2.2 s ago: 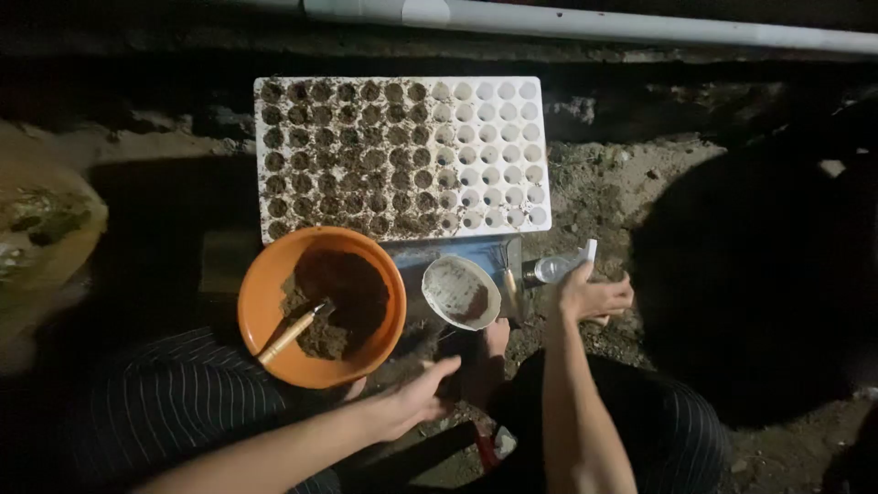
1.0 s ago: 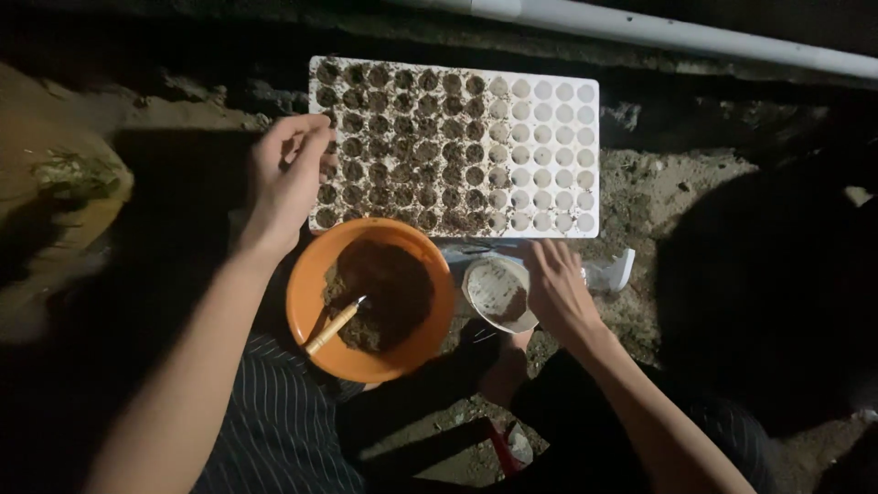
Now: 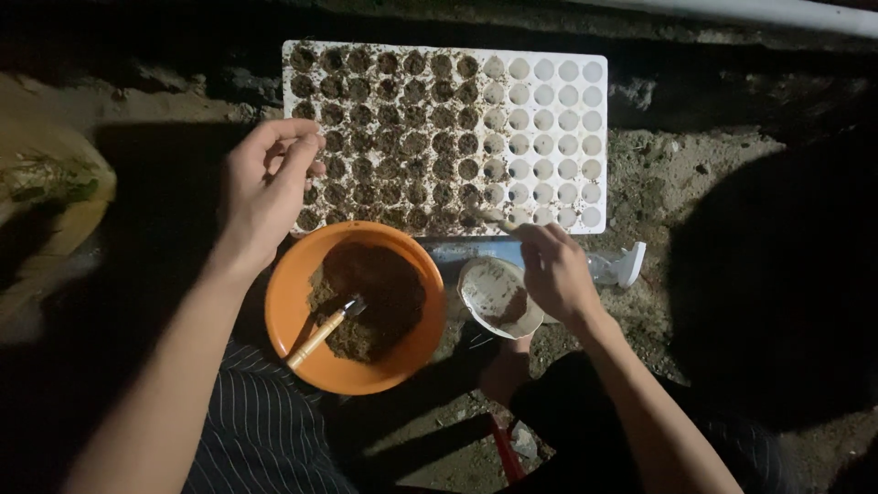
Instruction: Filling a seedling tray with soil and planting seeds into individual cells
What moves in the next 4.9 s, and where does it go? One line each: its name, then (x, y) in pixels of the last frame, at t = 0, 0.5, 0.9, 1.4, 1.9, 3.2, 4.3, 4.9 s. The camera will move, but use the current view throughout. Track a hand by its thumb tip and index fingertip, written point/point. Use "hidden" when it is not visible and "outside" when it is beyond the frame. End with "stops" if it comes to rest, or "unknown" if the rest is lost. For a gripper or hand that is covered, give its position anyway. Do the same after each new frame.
small hand rake with wooden handle: (505, 224) (513, 228) (503, 233) (497, 211) (504, 189) (488, 161) (492, 141) (488, 110)
right hand: (527, 242)/(507, 239) (545, 251)/(534, 237) (525, 250)/(520, 236) (513, 225)/(501, 220) (513, 203)/(504, 200) (494, 175)/(486, 184) (500, 166)/(497, 158) (491, 125)/(488, 122)

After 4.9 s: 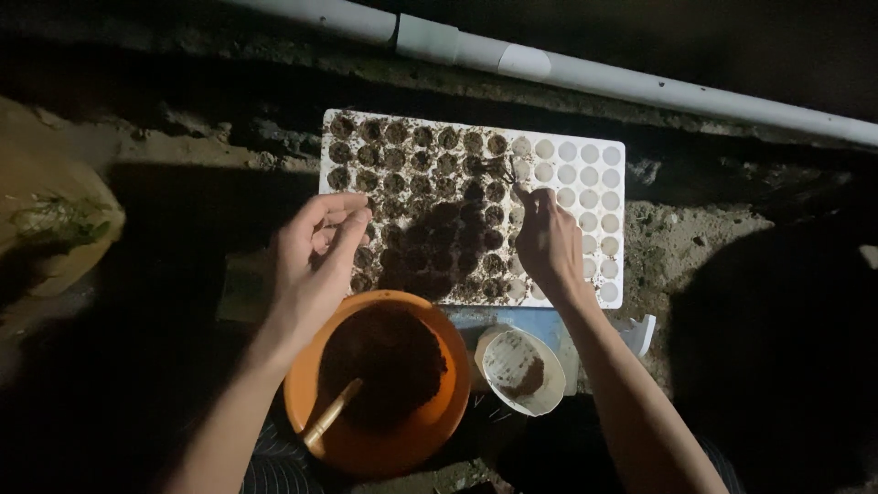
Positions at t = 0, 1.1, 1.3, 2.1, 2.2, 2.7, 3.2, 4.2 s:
small hand rake with wooden handle: (519, 189) (521, 169) (523, 167) (512, 193) (511, 194) (520, 211) (550, 241) (564, 359)
left hand: (364, 214)/(366, 201) (361, 217)/(363, 204) (361, 219)/(363, 206) (364, 216)/(363, 203) (361, 214)/(362, 203) (367, 217)/(366, 204) (389, 241)/(391, 236) (528, 439)/(466, 415)
right hand: (524, 207)/(520, 202) (526, 181)/(521, 184) (527, 175)/(522, 179) (525, 211)/(510, 214) (524, 207)/(512, 214) (537, 230)/(518, 237) (566, 259)/(557, 256) (553, 384)/(559, 379)

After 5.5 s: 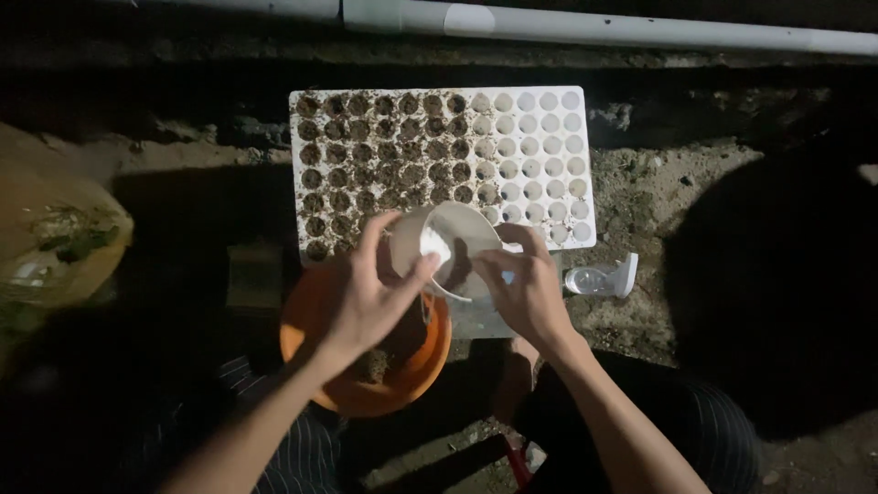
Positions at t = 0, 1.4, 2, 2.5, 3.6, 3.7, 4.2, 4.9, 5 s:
white plastic seed cup: (451, 251) (339, 159) (354, 168) (512, 306) (485, 349) (500, 331) (554, 281) (576, 280) (577, 281)
left hand: (446, 267)/(418, 225) (304, 155)/(254, 155) (316, 171)/(263, 172) (474, 324)/(459, 282) (504, 281)/(506, 283) (482, 240)/(481, 239) (476, 221)/(470, 222) (459, 226)/(461, 224) (460, 226)/(465, 223)
right hand: (482, 265)/(477, 266) (463, 239)/(468, 240) (474, 247)/(466, 242) (563, 318)/(541, 291) (541, 353)/(516, 320) (554, 342)/(536, 316) (584, 303)/(584, 279) (604, 304)/(588, 296) (602, 310)/(587, 304)

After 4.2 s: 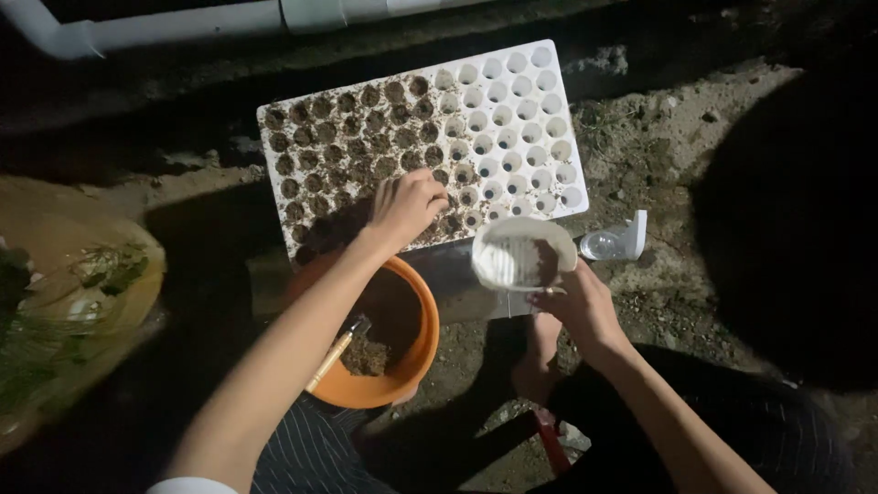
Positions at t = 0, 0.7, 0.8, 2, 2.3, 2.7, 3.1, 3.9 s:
white plastic seed cup: (524, 255) (552, 250) (555, 251) (504, 255) (490, 268) (487, 266) (486, 262) (473, 262)
left hand: (448, 204)/(443, 205) (431, 212)/(434, 209) (429, 211)/(435, 207) (512, 270)/(506, 266) (505, 272)/(504, 272) (497, 269)/(496, 260) (491, 273)/(489, 267) (494, 241)/(492, 245)
right hand: (557, 275)/(561, 248) (586, 271)/(571, 264) (587, 278)/(573, 273) (524, 277)/(520, 258) (522, 269)/(515, 277) (524, 277)/(513, 268) (520, 281)/(519, 250) (499, 296)/(513, 290)

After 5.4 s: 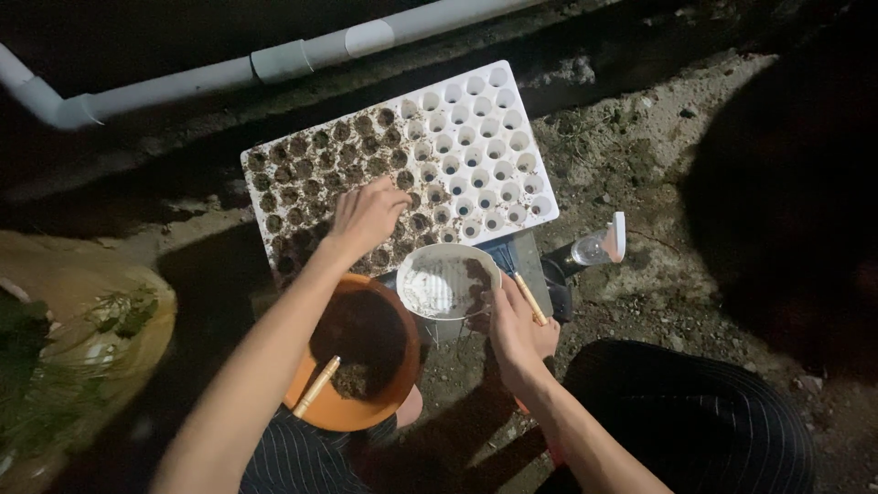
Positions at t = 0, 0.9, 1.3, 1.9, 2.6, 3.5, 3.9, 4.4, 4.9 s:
white plastic seed cup: (449, 281) (447, 283) (441, 283) (434, 294) (424, 298) (438, 292) stops
left hand: (404, 205)/(409, 209) (398, 204)/(407, 206) (457, 274)/(455, 281) (457, 291)/(450, 288) (401, 188)/(400, 194) (405, 184)/(405, 193) (414, 187)/(414, 193) (398, 183)/(404, 185) (394, 200)/(402, 198)
right hand: (512, 306)/(515, 303) (495, 295)/(510, 293) (472, 288)/(475, 264) (473, 303)/(466, 281) (468, 287)/(455, 275) (484, 286)/(470, 269) (484, 302)/(471, 272) stops

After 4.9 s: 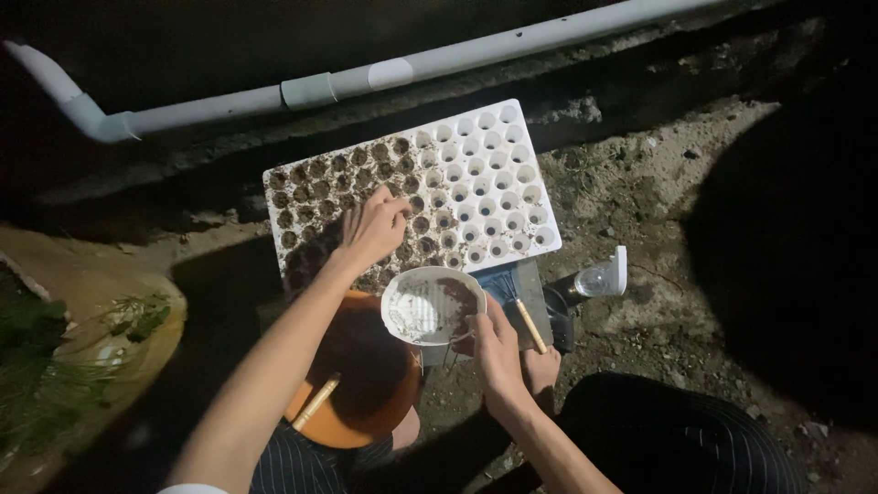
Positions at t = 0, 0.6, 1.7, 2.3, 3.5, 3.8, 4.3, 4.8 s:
white plastic seed cup: (434, 306) (437, 299) (428, 306) (426, 307) (414, 314) stops
left hand: (401, 217)/(410, 216) (433, 235)/(431, 240) (453, 309)/(449, 308) (454, 313)/(453, 306) (392, 188)/(392, 199) (392, 188)/(393, 195) (407, 188)/(412, 178) (390, 196)/(409, 186)
right hand: (479, 316)/(465, 285) (480, 294)/(471, 279) (466, 312)/(461, 287) (459, 315)/(457, 284) (456, 307)/(449, 289) (463, 308)/(450, 283) (465, 320)/(448, 289) (463, 319)/(447, 285)

